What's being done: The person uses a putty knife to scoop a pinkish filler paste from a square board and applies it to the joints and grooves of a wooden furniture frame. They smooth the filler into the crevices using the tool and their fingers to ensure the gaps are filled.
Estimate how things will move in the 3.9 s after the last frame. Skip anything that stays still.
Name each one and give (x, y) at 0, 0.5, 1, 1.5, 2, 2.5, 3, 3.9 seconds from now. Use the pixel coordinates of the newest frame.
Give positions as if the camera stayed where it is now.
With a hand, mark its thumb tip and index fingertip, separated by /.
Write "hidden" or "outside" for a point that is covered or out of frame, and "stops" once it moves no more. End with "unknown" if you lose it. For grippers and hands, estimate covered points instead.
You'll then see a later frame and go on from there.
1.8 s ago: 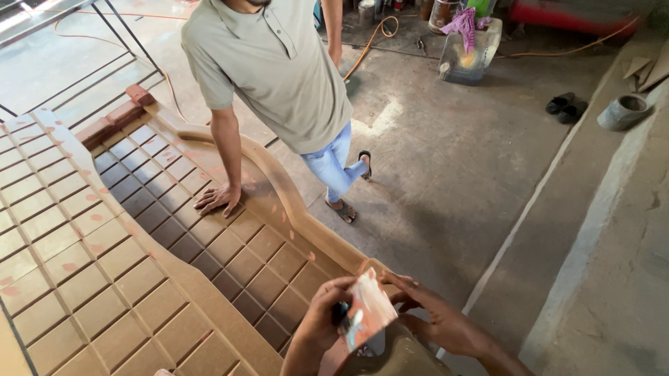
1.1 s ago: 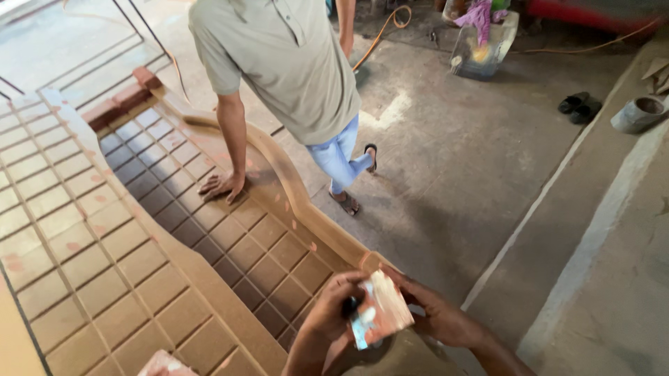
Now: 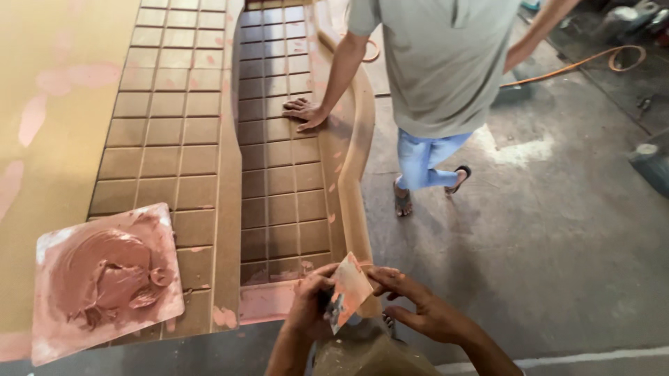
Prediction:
flat metal putty knife: (348, 292) (318, 294) (355, 291) (373, 270) (375, 266) (370, 270) (372, 286) (378, 284)
left hand: (332, 287)/(351, 270) (299, 288)/(312, 272) (329, 292)/(329, 277) (362, 289)/(355, 276) (367, 284)/(359, 273) (362, 286)/(357, 274) (364, 307)/(353, 296) (371, 305)/(364, 298)
right hand: (386, 312)/(372, 270) (352, 289)/(326, 256) (368, 262)/(329, 252) (362, 232)/(333, 239) (321, 260)/(301, 267) (334, 243)/(318, 259) (327, 255)/(309, 265) (368, 246)/(354, 260)

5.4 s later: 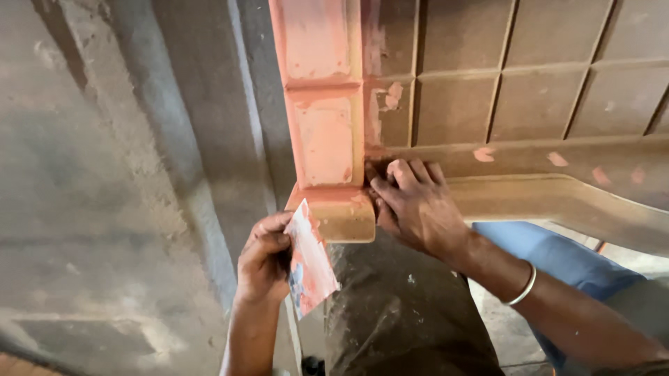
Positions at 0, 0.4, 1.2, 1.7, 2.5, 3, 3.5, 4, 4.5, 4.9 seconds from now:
flat metal putty knife: (309, 260) (336, 253) (334, 274) (368, 288) (356, 203) (348, 205) (321, 195) (342, 218) (341, 239) (403, 265)
left hand: (282, 240)/(306, 220) (302, 236)/(322, 218) (307, 249)/(324, 234) (339, 258)/(358, 248) (315, 192)/(332, 169) (309, 192)/(324, 172) (293, 175)/(311, 153) (303, 186)/(324, 169) (305, 220)/(323, 200) (364, 223)/(391, 216)
right hand: (380, 202)/(372, 177) (416, 196)/(395, 179) (408, 203)/(389, 183) (429, 256)/(382, 240) outside outside (433, 123)/(379, 103) (411, 183)/(375, 141) (380, 168)/(398, 87) (467, 236)/(425, 187)

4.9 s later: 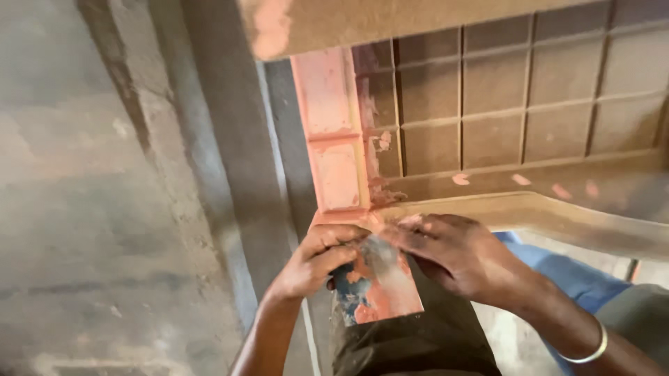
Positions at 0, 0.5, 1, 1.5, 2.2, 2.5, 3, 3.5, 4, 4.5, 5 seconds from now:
flat metal putty knife: (376, 280) (258, 284) outside outside outside outside outside outside outside outside (173, 128)
left hand: (349, 249)/(369, 244) (220, 231)/(249, 219) outside outside outside outside outside outside outside outside (139, 68)/(174, 86)
right hand: (417, 259)/(385, 226) (336, 281)/(299, 204) outside outside outside outside outside outside outside outside (160, 228)/(194, 164)

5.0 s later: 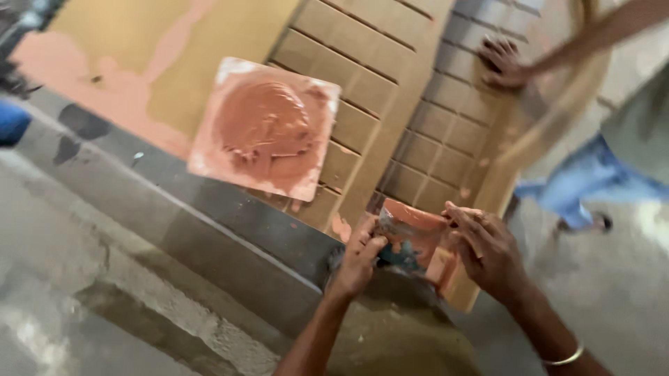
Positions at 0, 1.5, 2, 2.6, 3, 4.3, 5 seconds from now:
flat metal putty knife: (409, 236) (347, 284) (345, 280) (343, 270) (347, 277) (344, 265) (330, 270)
left hand: (383, 237)/(394, 229) (340, 268)/(348, 271) (337, 264)/(346, 269) (335, 256)/(350, 255) (345, 265)/(361, 263) (343, 250)/(355, 255) (324, 255)/(336, 254)
right hand: (453, 236)/(445, 208) (394, 256)/(429, 244) (375, 246)/(395, 233) (372, 253)/(394, 229) (369, 305)/(368, 267) (379, 271)/(376, 249) (371, 257)/(376, 235)

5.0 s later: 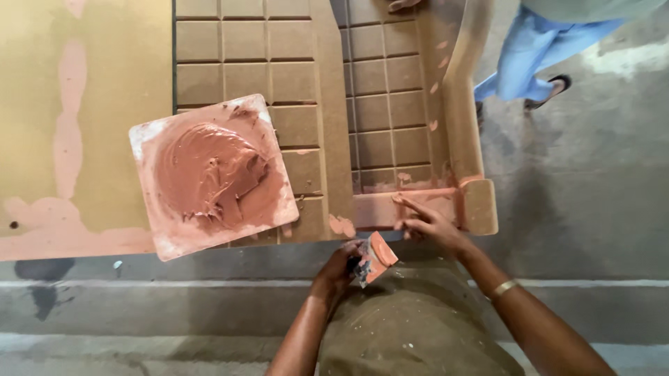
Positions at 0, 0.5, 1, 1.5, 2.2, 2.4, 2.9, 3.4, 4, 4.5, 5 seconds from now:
flat metal putty knife: (373, 260) (360, 269) (359, 275) (367, 274) (410, 246) (413, 257) (410, 280) (429, 268) (485, 202) (467, 167) (462, 164)
left hand: (360, 250)/(370, 243) (344, 260)/(356, 255) (344, 267)/(353, 261) (356, 265)/(364, 253) (396, 238)/(401, 228) (400, 255)/(403, 243) (396, 284)/(397, 270) (411, 271)/(412, 254) (461, 206)/(457, 193) (451, 179)/(440, 170) (451, 177)/(442, 168)
right hand: (406, 227)/(397, 204) (373, 224)/(381, 196) (380, 211)/(381, 188) (382, 242)/(365, 222) (410, 196)/(395, 170) (360, 203)/(347, 183) (378, 192)/(370, 171) (429, 201)/(415, 180) (503, 166)/(470, 170) (415, 127)/(393, 126) (368, 135)/(354, 147)

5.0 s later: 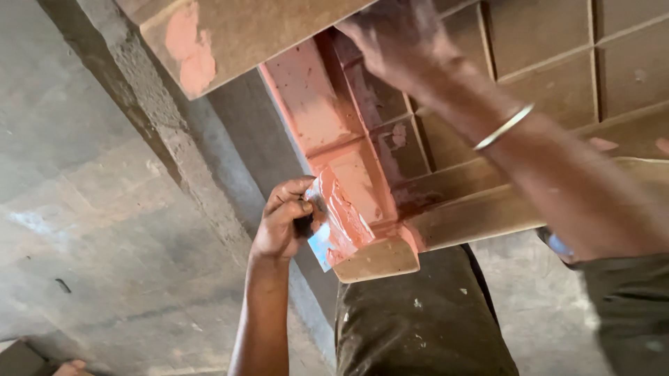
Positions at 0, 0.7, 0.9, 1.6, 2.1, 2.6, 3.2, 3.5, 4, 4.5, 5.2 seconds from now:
flat metal putty knife: (336, 219) (340, 222) (333, 219) (315, 227) (322, 235) (339, 248) (341, 268) (333, 262) (336, 271) (358, 318) outside
left hand: (306, 205)/(325, 188) (312, 206)/(330, 192) (308, 204)/(326, 188) (291, 216)/(311, 200) (298, 223)/(317, 208) (313, 231)/(332, 219) (315, 250)/(333, 233) (311, 243)/(330, 229) (315, 254)/(332, 243) (334, 287)/(356, 276) outside/(282, 375)
right hand: (371, 34)/(333, 10) (369, 66)/(350, 44) (362, 35)/(328, 12) (387, 176)/(368, 136) (352, 132)/(353, 91) (389, 223)/(368, 210) (402, 207)/(382, 178) (399, 220)/(387, 196) (424, 221)/(385, 210) (411, 295)/(341, 273) outside

